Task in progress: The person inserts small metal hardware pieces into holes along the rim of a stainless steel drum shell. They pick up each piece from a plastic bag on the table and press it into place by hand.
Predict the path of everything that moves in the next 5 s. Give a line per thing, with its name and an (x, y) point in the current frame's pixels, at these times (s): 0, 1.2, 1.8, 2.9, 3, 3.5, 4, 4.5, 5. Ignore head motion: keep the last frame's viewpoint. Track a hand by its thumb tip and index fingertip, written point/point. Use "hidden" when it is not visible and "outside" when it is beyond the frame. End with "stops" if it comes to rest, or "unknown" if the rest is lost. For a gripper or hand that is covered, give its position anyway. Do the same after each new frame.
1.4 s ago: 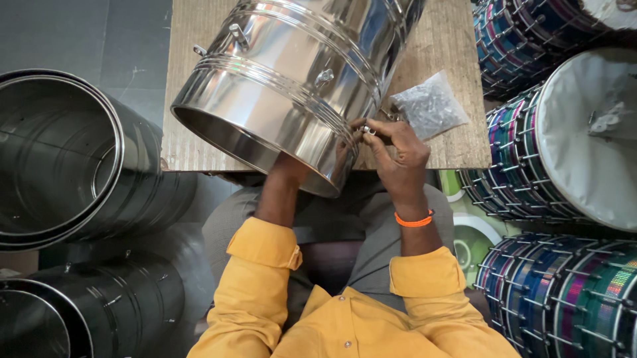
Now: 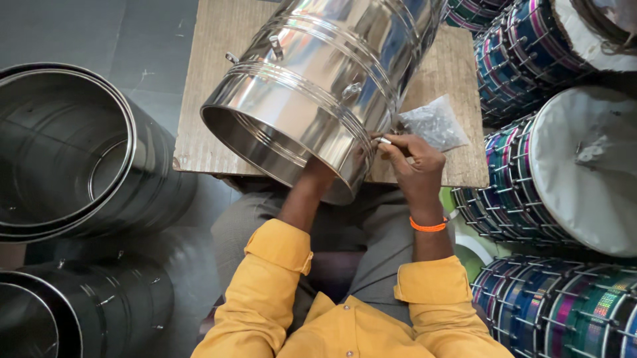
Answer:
left hand: (361, 155)/(360, 131) (355, 155)/(354, 134) (363, 149)/(362, 128) (366, 142)/(366, 128) (367, 143)/(368, 132) (364, 143)/(370, 130) (362, 145)/(362, 134) (363, 145)/(364, 129) (354, 137)/(352, 120)
right hand: (385, 143)/(386, 136) (390, 136)/(389, 151) (381, 147)/(385, 139) (377, 150)/(379, 139) (378, 149)/(379, 138) (380, 142)/(381, 152) (375, 147)/(378, 137) stops

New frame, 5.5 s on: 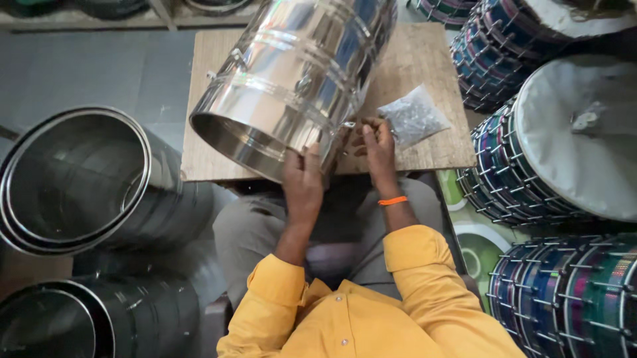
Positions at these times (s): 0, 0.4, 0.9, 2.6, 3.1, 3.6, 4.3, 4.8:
stainless steel drum shell: (297, 80) (313, 90) (324, 85) (230, 73) (235, 72) (228, 81) (230, 92) (237, 74)
small metal lug: (349, 125) (300, 170) (297, 185) hidden hidden hidden hidden hidden
left hand: (313, 147)/(310, 145) (208, 104)/(219, 102) (175, 142)/(192, 158) (304, 164)/(298, 165) (293, 168)/(278, 183) (297, 176)/(283, 192) (281, 190)/(274, 181) (301, 201)/(298, 178)
right hand: (366, 127)/(364, 121) (406, 110)/(419, 102) (445, 69)/(449, 95) (242, 213)/(237, 198) (353, 153)/(347, 149) (374, 113)/(369, 108) (366, 124)/(369, 117) (365, 130)/(363, 129)

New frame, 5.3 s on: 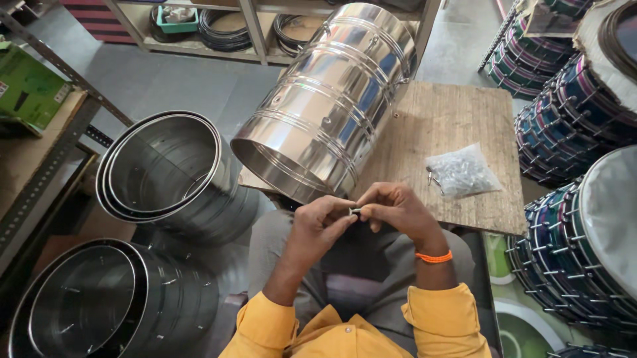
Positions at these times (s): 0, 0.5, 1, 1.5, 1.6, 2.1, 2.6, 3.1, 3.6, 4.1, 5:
stainless steel drum shell: (326, 102) (326, 102) (326, 102) (326, 102) (326, 102) (319, 116) (311, 116) (312, 108) (315, 107) (311, 110) (297, 108)
small metal lug: (356, 211) (348, 209) (344, 212) (344, 208) (353, 201) (373, 159) (363, 154) (359, 154) stops
small metal screw: (350, 211) (342, 208) (338, 213) (335, 211) (332, 210) hidden hidden hidden hidden hidden hidden
left hand: (352, 218)/(351, 204) (348, 213)/(345, 210) (343, 217)/(342, 213) (339, 214)/(341, 212) (332, 208)/(335, 209) (321, 169)/(319, 157) (349, 169)/(355, 155) (353, 165)/(356, 156) (354, 164)/(359, 156) (353, 165)/(355, 156) (341, 168)/(348, 150)
right hand: (365, 210)/(361, 205) (355, 206)/(351, 204) (351, 210)/(346, 208) (353, 209)/(350, 205) (361, 201)/(359, 195) (380, 163)/(380, 153) (373, 161)/(374, 153) (366, 160)/(367, 151) (367, 161)/(367, 156) (366, 158)/(365, 156) (364, 155)/(369, 166)

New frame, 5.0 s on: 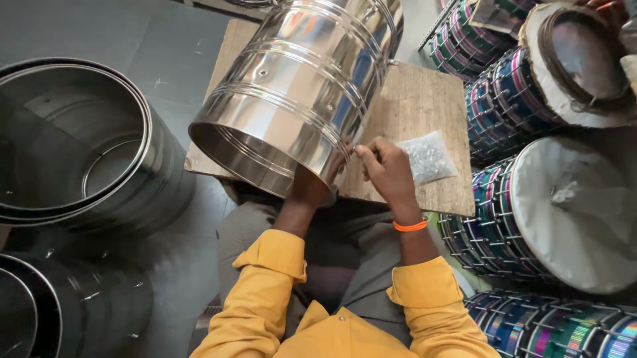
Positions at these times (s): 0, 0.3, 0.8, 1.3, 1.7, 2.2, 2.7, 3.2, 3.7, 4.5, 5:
stainless steel drum shell: (299, 94) (292, 98) (286, 92) (287, 95) (290, 94) (287, 90) (285, 98) stops
small metal lug: (355, 149) (355, 151) (354, 153) (355, 156) (353, 153) (351, 152) (345, 155) (343, 155) (342, 155) (344, 153) (350, 152)
left hand: (336, 163)/(348, 144) (341, 160)/(345, 143) (337, 165)/(344, 146) (341, 162)/(343, 145) (344, 162)/(348, 145) (339, 157)/(341, 141) stops
right hand: (360, 148)/(364, 160) (354, 152)/(362, 151) (354, 153)/(361, 156) (355, 160)/(363, 156) (355, 153)/(364, 161) (353, 152)/(365, 157) (348, 154)/(361, 160) (346, 155)/(360, 161) (344, 155)/(359, 161) (345, 154)/(360, 160) (351, 151)/(353, 160)

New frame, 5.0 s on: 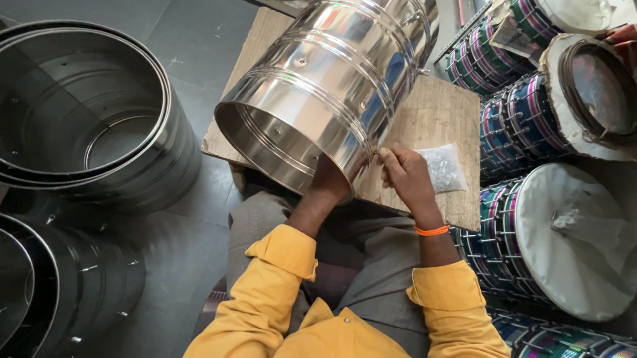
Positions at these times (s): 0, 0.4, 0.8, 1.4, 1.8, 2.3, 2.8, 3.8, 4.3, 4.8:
stainless steel drum shell: (326, 87) (324, 89) (328, 92) (318, 108) (319, 110) (321, 108) (324, 106) (327, 104) (325, 111) (323, 111)
small metal lug: (379, 152) (376, 154) (381, 157) (386, 152) stops
left hand: (368, 155)/(367, 143) (361, 162)/(367, 147) (364, 166)/(372, 148) (365, 161)/(374, 143) (364, 162)/(375, 142) (365, 163)/(378, 143) stops
right hand: (381, 151)/(380, 161) (379, 162)/(382, 149) (386, 150)/(381, 163) (390, 156)/(396, 153) (389, 159)/(398, 156) (388, 155)/(397, 159) (390, 149)/(393, 159) (394, 159)/(400, 152) (394, 161)/(397, 156) (393, 153)/(401, 154)

